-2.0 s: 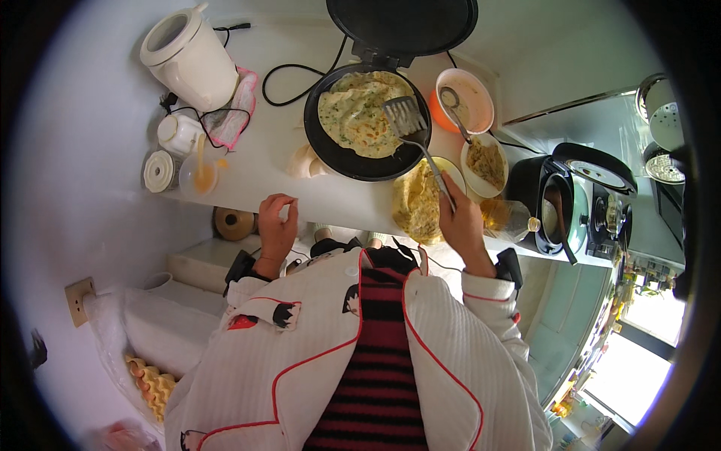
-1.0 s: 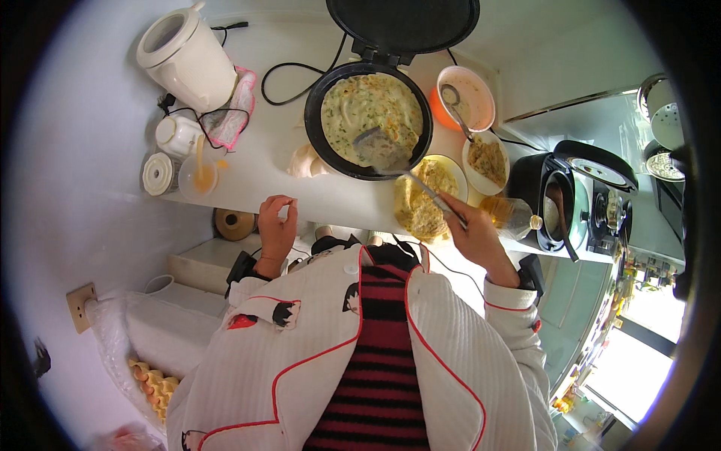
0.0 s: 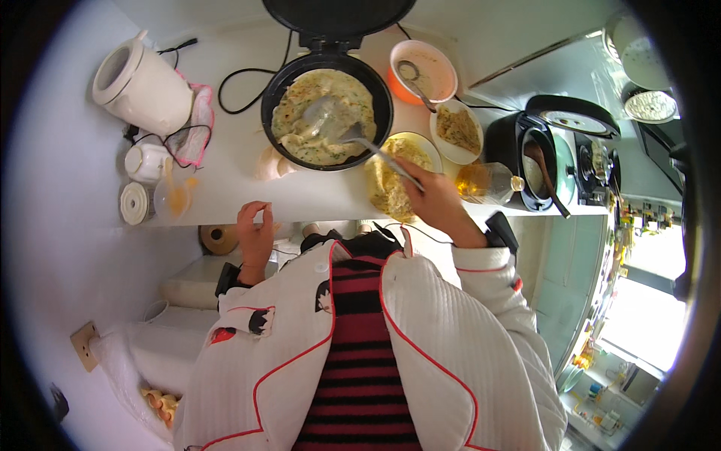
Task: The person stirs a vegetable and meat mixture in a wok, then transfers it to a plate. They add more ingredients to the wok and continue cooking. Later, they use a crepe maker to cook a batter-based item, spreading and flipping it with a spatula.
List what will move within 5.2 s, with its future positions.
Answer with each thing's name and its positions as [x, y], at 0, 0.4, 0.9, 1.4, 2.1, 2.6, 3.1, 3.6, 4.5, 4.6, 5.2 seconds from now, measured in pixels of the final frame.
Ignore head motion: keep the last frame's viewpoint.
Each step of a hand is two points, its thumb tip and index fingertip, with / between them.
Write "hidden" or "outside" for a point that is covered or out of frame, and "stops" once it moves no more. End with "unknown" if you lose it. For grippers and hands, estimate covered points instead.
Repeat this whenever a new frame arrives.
slotted metal spatula: [365, 143] [380, 118] [399, 128] [417, 102] [405, 166] [371, 122] [357, 164] [362, 129] [384, 157] [422, 184] [446, 161]
thin herb pancake: [323, 116] [318, 107] [325, 111] [328, 111] [328, 111] [316, 99] [316, 99] [334, 85] [361, 116] [399, 140] [463, 134]
left hand: [268, 208]/[266, 207] [274, 205]/[272, 203] [270, 208]/[268, 207] [276, 198]/[274, 195] [275, 190]/[272, 189] [267, 190]/[265, 188] [263, 193]/[261, 191] [260, 195]/[258, 193] [257, 195]/[256, 192] [258, 188]/[257, 186] [333, 154]/[333, 150]
right hand: [406, 182]/[396, 161] [417, 156]/[412, 135] [448, 166]/[440, 144] [460, 132]/[438, 108] [452, 196]/[445, 179] [425, 158]/[419, 138] [408, 200]/[401, 183] [410, 189]/[400, 173] [414, 215]/[417, 196] [438, 238]/[442, 219] [458, 208]/[454, 197]

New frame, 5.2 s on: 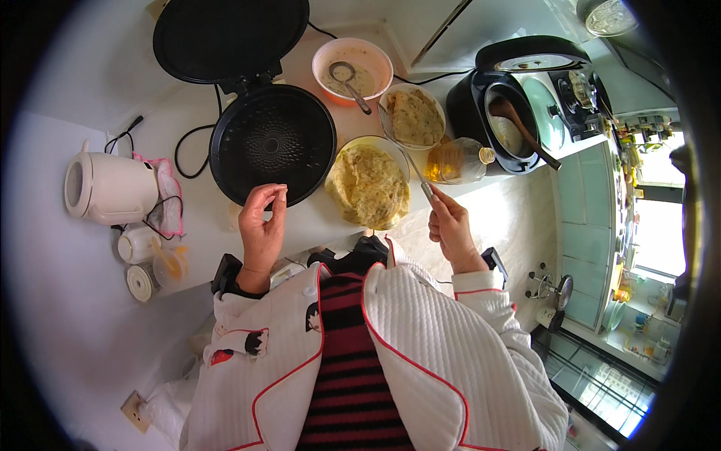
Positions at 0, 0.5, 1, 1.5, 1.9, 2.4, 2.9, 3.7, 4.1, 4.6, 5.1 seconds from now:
slotted metal spatula: [406, 154] [412, 125] stops
orange plastic bowl: [353, 71] [353, 71] [352, 73] [314, 125] [242, 154] [237, 154] [224, 150] [221, 145] [216, 142] [184, 151] [179, 157]
metal ladle: [350, 88] [350, 88] [350, 88] [350, 88] [287, 171] [273, 163] [273, 178] [276, 158] [290, 147] [325, 132] [303, 111]
left hand: [283, 193]/[283, 188] [309, 210]/[309, 206] [301, 224]/[301, 221] [288, 175]/[273, 143] [239, 192]/[205, 153] [223, 193]/[215, 163] [213, 189]/[203, 160] [211, 179]/[188, 139] [203, 177]/[189, 147] [178, 186]/[164, 163] [173, 192]/[159, 171]
right hand: [433, 198]/[427, 186] [414, 169]/[431, 144] [367, 94]/[359, 102] [368, 147]/[360, 161] [318, 189]/[309, 177] [268, 177]/[266, 178] [267, 192]/[257, 179] [271, 180]/[266, 164] [291, 153]/[283, 147] [327, 135]/[320, 133] [293, 111]/[291, 117]

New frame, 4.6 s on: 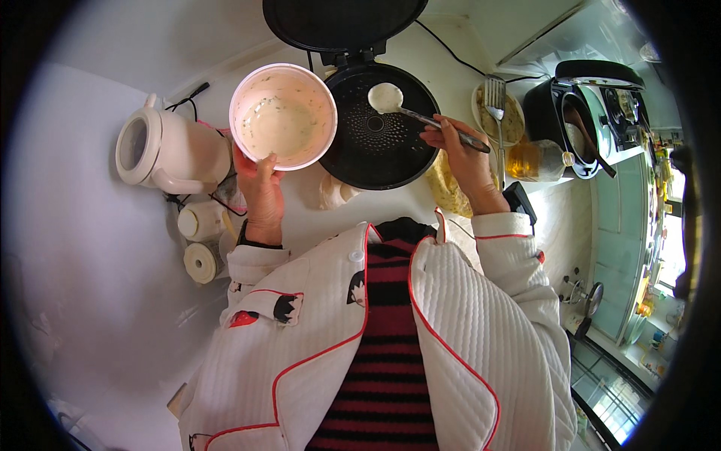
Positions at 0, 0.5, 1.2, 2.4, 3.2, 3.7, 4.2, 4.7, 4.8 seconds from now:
orange plastic bowl: [283, 117] [274, 124] [266, 124] [288, 118] [288, 123] [319, 115] [348, 105] [312, 110] [307, 112]
metal ladle: [424, 118] [399, 95] [383, 150] [405, 146] [456, 166] [444, 138] [379, 149] [434, 148] [446, 147]
left hand: [272, 154]/[249, 129] [264, 162]/[240, 139] [259, 164]/[232, 140] [280, 156]/[248, 127] [278, 162]/[246, 133] [318, 154]/[273, 109] [348, 143]/[298, 95] [313, 149]/[265, 111] [307, 151]/[258, 115]
right hand: [443, 120]/[431, 118] [404, 93]/[398, 98] [409, 194]/[394, 174] [435, 157]/[420, 145] [470, 182]/[466, 171] [458, 178]/[451, 155] [403, 170]/[395, 151] [456, 167]/[449, 153] [462, 161]/[456, 149]

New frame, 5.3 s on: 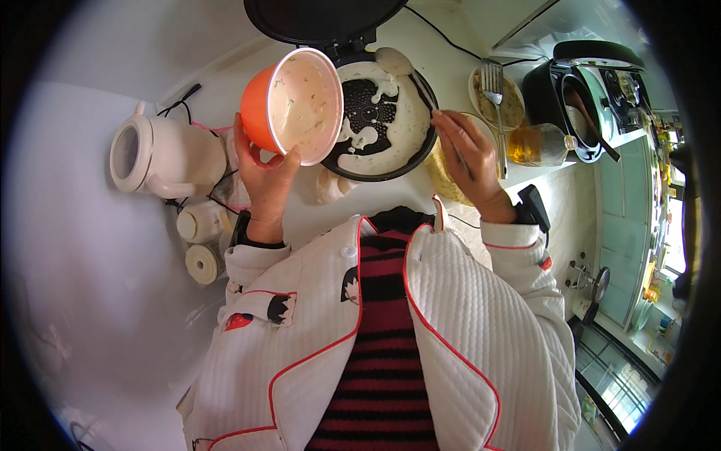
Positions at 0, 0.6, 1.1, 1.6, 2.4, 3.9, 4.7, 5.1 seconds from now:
orange plastic bowl: [294, 107] [336, 80] [360, 87] [356, 80] [353, 78] [363, 84] [305, 91] [217, 90]
metal ladle: [428, 99] [356, 126] [371, 133] [372, 89] [351, 100] [380, 122] [342, 130] [232, 101]
left hand: [299, 149]/[243, 115] [321, 131]/[275, 62] [328, 137]/[296, 62] [334, 129]/[282, 60] [325, 130]/[273, 61] [329, 132]/[298, 59] [276, 130]/[272, 108] [208, 115]/[214, 106]
right hand: [443, 136]/[437, 114] [390, 162]/[371, 137] [406, 158]/[395, 130] [404, 144]/[394, 110] [397, 151]/[382, 124] [415, 174]/[399, 145] [369, 173]/[379, 113] [491, 146]/[495, 131]

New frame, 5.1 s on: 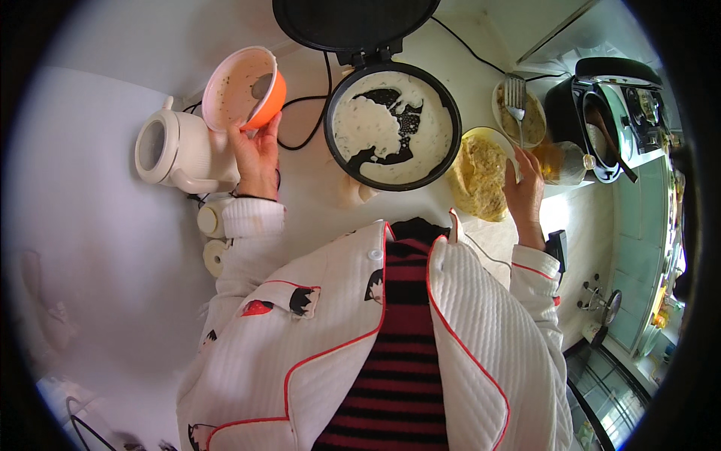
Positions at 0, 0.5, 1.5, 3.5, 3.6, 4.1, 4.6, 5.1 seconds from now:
slotted metal spatula: [519, 124] [518, 125] [491, 113] [441, 144] [440, 145] [469, 110] [451, 72] [458, 111]
left hand: [235, 115]/[241, 106] [245, 106]/[259, 105] [308, 186]/[298, 173] [328, 193]/[315, 177] [328, 193]/[315, 177] unknown
right hand: [511, 162]/[516, 147] [515, 168]/[525, 157] [502, 163]/[502, 148] [484, 134]/[475, 130] [480, 135]/[471, 131] [503, 90]/[491, 88] [465, 40]/[456, 42] [503, 147]/[491, 130]

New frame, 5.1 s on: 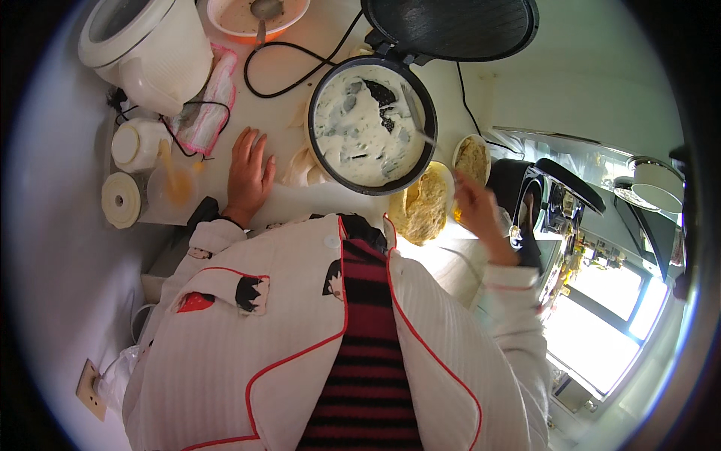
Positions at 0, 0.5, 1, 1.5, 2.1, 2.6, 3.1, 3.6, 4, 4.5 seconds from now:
slotted metal spatula: [429, 140] [409, 166] [409, 150] [404, 136] [387, 130] [403, 143] [407, 169] [389, 146] [425, 131] [414, 150]
right hand: [457, 191]/[452, 172] [400, 216]/[409, 197] [400, 196]/[408, 177] [401, 183]/[406, 165] [398, 177]/[400, 158] [410, 187]/[414, 169] [422, 210]/[422, 193] [413, 186]/[411, 170] [434, 178]/[435, 161] [425, 191]/[426, 175]

